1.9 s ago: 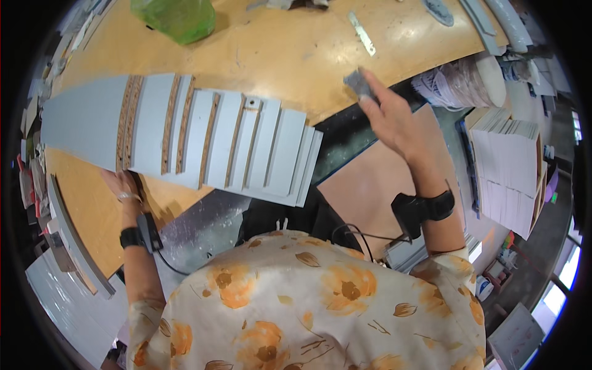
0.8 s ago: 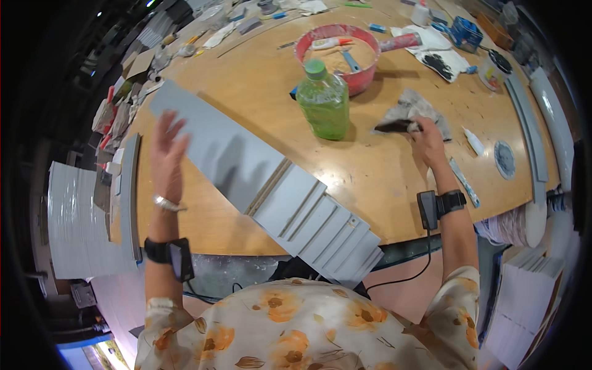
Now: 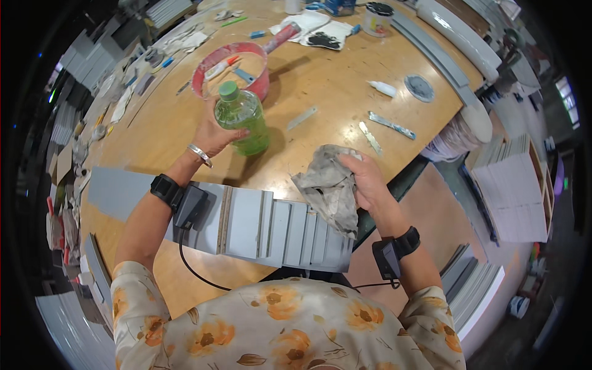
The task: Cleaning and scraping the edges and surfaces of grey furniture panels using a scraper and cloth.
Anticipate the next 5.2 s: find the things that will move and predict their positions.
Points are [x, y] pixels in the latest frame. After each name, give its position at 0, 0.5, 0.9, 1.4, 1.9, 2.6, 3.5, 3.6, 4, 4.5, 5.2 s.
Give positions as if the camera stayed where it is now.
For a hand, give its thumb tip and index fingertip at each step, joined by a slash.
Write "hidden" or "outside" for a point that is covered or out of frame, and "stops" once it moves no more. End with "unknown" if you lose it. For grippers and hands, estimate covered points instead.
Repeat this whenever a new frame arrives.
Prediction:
stack of grey panels: [217, 218] [217, 218] [217, 218] [217, 218] [217, 218] [227, 222] [237, 225] [239, 224] [241, 230] [243, 229] [243, 214]
green plastic bottle: [242, 120] [286, 138] [288, 139] [265, 121] [253, 130] stops
grey cleaning cloth: [328, 185] [328, 173] [322, 181] [392, 202] [363, 224] [369, 222] [419, 167] [404, 166] [348, 109] stops
left hand: [247, 134]/[230, 93] [270, 142]/[287, 113] [273, 136]/[296, 117] [258, 130]/[247, 92] [222, 147]/[204, 108] [238, 181]/[225, 140] [232, 179]/[219, 139] [234, 178]/[223, 137] [215, 177]/[205, 150] [231, 175]/[222, 176] [250, 166]/[235, 163]
right hand: [341, 153]/[332, 148] [347, 147]/[334, 147] [343, 155]/[329, 156] [400, 207]/[398, 194] [355, 242]/[352, 229] [364, 241]/[361, 226] [430, 167]/[436, 153] [437, 128]/[444, 119] [378, 210]/[369, 202] [351, 253]/[333, 234] [354, 255]/[347, 241]

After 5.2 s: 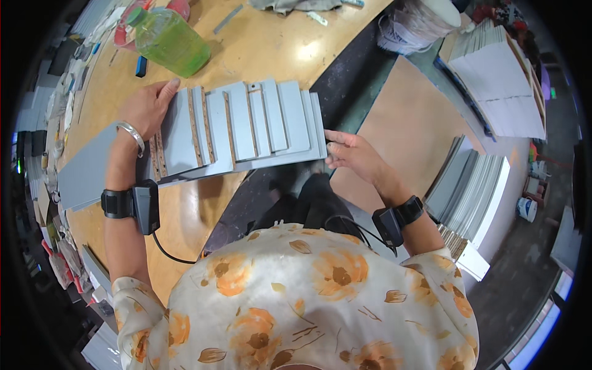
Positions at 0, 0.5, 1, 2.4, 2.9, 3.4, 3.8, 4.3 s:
stack of grey panels: [185, 134] [176, 150] [168, 151] [201, 132] stops
blue-grey metal scraper blade: [353, 3] [353, 3] outside [326, 179] [317, 173] [319, 174] [316, 173] [315, 171]
left hand: [176, 80]/[167, 89] [168, 92]/[163, 95] [162, 93]/[157, 96] [297, 213]/[304, 205] [287, 207]/[294, 192] stops
right hand: [331, 145]/[320, 133] [325, 15]/outside [334, 6]/outside [328, 195]/[332, 171] [316, 196]/[324, 170] stops

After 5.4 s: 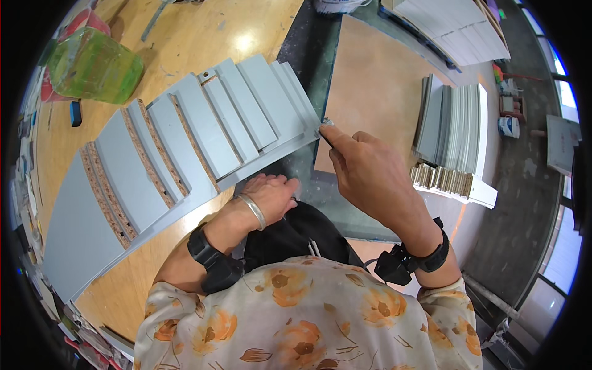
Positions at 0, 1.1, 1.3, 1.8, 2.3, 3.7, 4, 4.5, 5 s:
blue-grey metal scraper blade: [327, 126] [323, 142] [317, 146] [321, 142] [317, 146] [323, 131] [330, 127] [314, 118] [313, 118]
right hand: [341, 157]/[332, 131] [333, 172]/[327, 141] [326, 175]/[320, 146] [329, 173]/[325, 144] [321, 178]/[320, 149] [326, 154]/[331, 121] [331, 153]/[338, 115] [324, 144]/[322, 99] [320, 150]/[324, 103]

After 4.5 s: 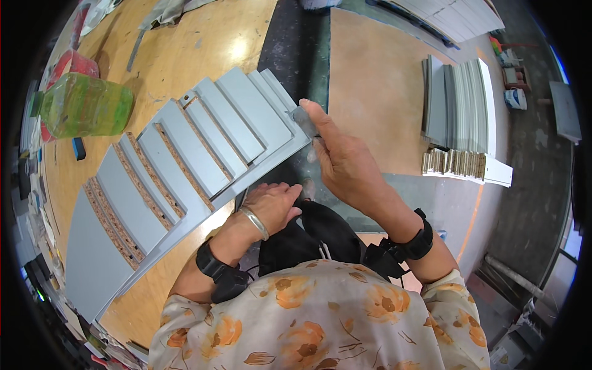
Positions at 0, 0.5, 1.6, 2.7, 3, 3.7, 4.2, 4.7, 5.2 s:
blue-grey metal scraper blade: [304, 121] [303, 121] [313, 117] [339, 148] [327, 142] [318, 110] [324, 109] [305, 106] [338, 94]
left hand: [297, 211]/[293, 194] [297, 211]/[294, 195] [294, 211]/[294, 188] [293, 212]/[295, 188] [292, 211]/[292, 189] [293, 211]/[293, 188] [308, 190]/[306, 156] [311, 189]/[307, 148] [306, 182]/[292, 138]
right hand: [319, 145]/[309, 101] [315, 152]/[312, 104] [326, 141]/[327, 98] [347, 149]/[343, 118] [336, 164]/[333, 133] [307, 141]/[326, 97] [321, 130]/[324, 95] [300, 135]/[296, 87] [336, 112]/[336, 89]

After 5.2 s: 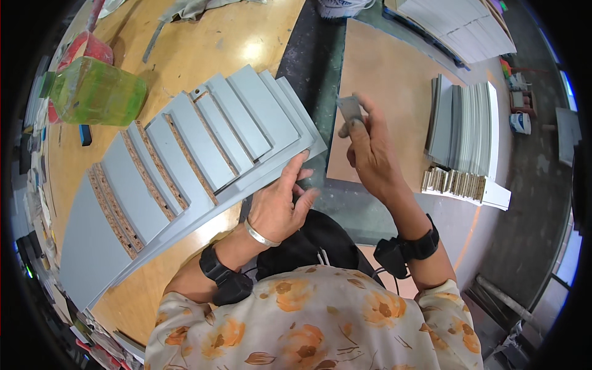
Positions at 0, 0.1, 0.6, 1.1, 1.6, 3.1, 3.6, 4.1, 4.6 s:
stack of grey panels: [166, 166] [167, 165] [165, 167] [165, 166] [165, 165] [165, 168] [163, 169] [160, 170] [144, 197]
blue-grey metal scraper blade: [351, 111] [347, 128] [324, 153] [329, 152] [318, 150] [327, 141] [325, 139] [331, 106] [310, 84]
left hand: [311, 193]/[302, 150] [310, 193]/[301, 151] [309, 191]/[298, 152] [306, 189]/[299, 153] [308, 191]/[299, 157] [305, 188]/[296, 163] unknown
right hand: [347, 128]/[349, 105] [346, 143]/[343, 120] [333, 175]/[330, 143] [332, 173]/[331, 142] [325, 183]/[320, 152] [334, 175]/[333, 140] [329, 176]/[328, 139] [330, 133]/[341, 97] [314, 100]/[298, 71]

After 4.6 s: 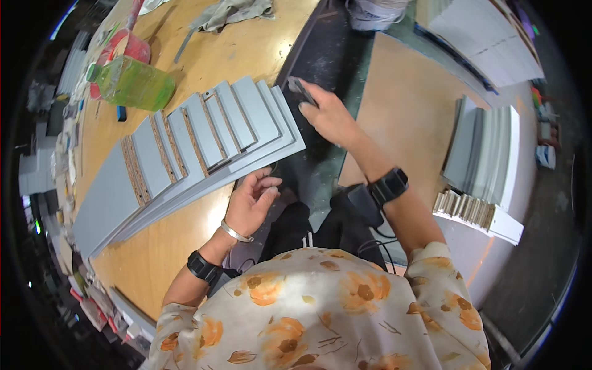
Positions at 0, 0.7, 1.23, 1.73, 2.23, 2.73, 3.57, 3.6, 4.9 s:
stack of grey panels: [171, 157] [171, 157] [171, 157] [150, 183] [141, 188] [137, 175] [164, 203] [165, 202] [204, 213]
blue-grey metal scraper blade: [301, 91] [289, 73] [251, 42] hidden hidden hidden hidden hidden hidden
left hand: [273, 192]/[268, 173] [259, 178]/[266, 170] [122, 259]/[125, 253] [85, 269]/[93, 267] [90, 234]/[92, 233] [94, 221]/[105, 215] [108, 260]/[108, 244] stops
right hand: [303, 105]/[292, 79] [287, 88]/[273, 72] [256, 45]/[232, 37] [290, 79]/[293, 58] [262, 72]/[270, 67] [260, 50]/[270, 49] [324, 51]/[310, 63] [326, 50]/[308, 64] [335, 85]/[318, 94]

